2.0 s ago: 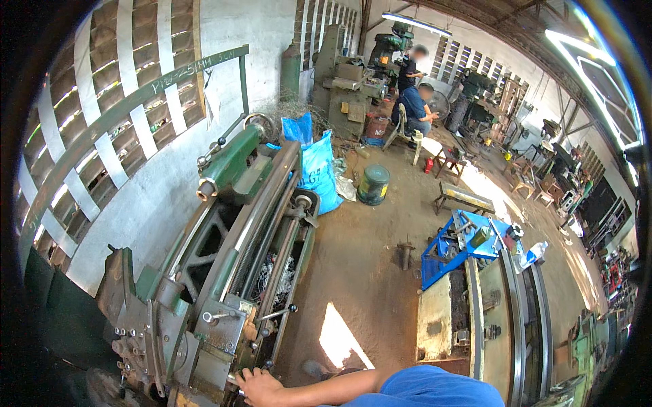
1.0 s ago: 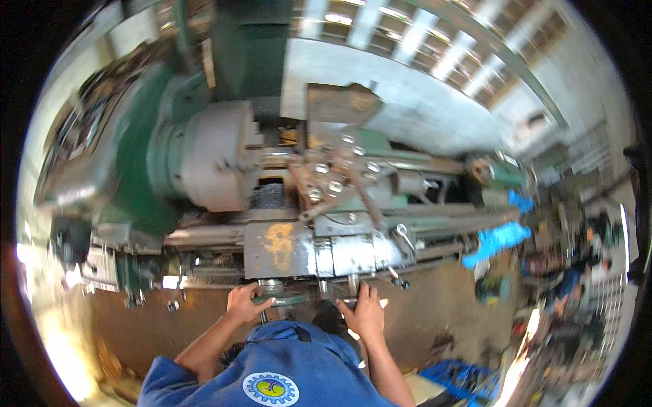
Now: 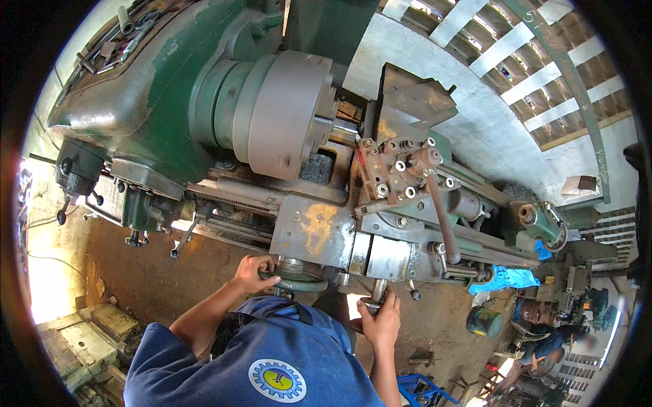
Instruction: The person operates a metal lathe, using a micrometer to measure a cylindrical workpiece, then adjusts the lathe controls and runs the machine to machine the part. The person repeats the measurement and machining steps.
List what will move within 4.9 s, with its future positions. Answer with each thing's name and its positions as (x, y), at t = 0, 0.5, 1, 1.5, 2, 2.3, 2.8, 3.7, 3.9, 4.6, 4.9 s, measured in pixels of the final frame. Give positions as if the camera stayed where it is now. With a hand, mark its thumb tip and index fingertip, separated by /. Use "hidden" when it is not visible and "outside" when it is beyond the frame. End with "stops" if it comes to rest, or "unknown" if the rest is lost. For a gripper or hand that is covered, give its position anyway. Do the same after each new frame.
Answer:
left hand: (279, 280)/(268, 269) (275, 276)/(266, 267) (270, 275)/(262, 267) (262, 270)/(257, 264) (265, 266)/(260, 260) (290, 281)/(277, 275) stops

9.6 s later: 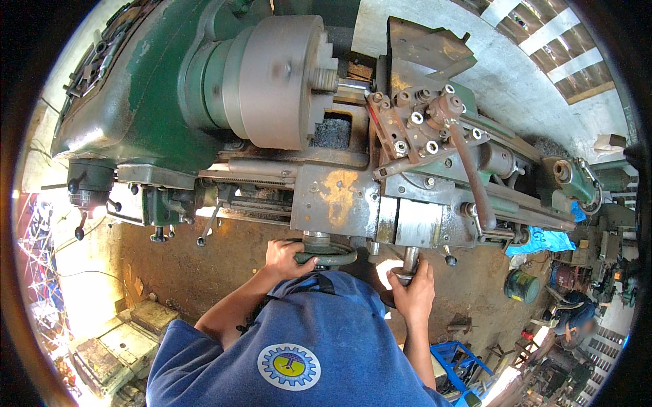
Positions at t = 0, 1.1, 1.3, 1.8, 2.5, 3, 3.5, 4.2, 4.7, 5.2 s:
left hand: (315, 260)/(300, 254) (315, 260)/(299, 253) (315, 259)/(299, 254) (315, 260)/(299, 254) (314, 259)/(300, 253) (313, 257)/(299, 248) (313, 257)/(299, 250) (313, 258)/(300, 250) (312, 255)/(301, 248) (277, 220)/(287, 224)

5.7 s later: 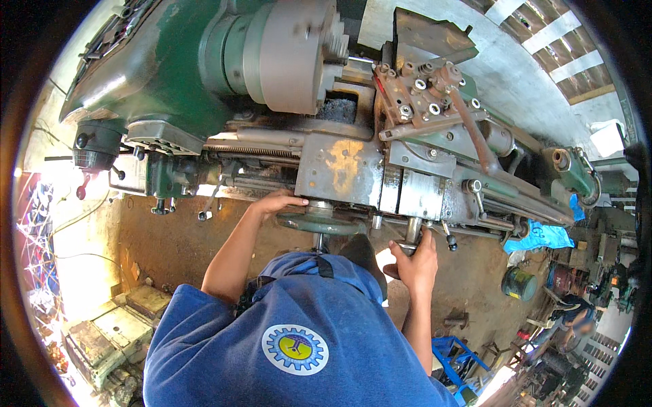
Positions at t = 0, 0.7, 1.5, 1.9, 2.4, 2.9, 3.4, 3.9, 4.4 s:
left hand: (307, 203)/(306, 201) (313, 205)/(309, 200) (311, 217)/(303, 192) (312, 218)/(308, 193) (313, 218)/(307, 194) (312, 212)/(304, 196) (324, 231)/(303, 224) stops

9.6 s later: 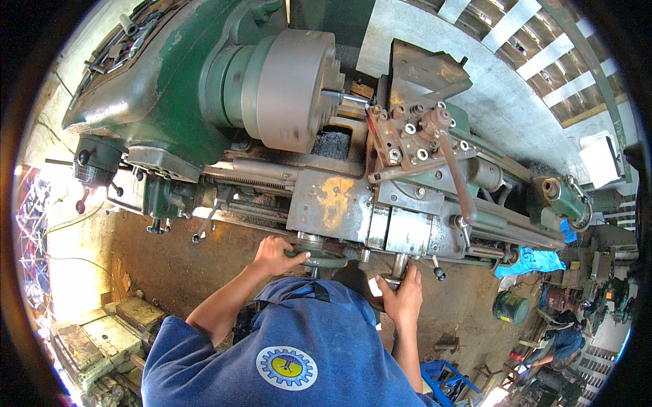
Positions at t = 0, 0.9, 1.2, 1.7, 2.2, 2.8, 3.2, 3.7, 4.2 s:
left hand: (308, 259)/(286, 252) (307, 259)/(285, 252) (306, 258)/(285, 251) (305, 256)/(285, 253) (304, 258)/(284, 252) (303, 261)/(285, 256) (301, 264)/(284, 259) (299, 266)/(284, 257) (297, 268)/(283, 262)

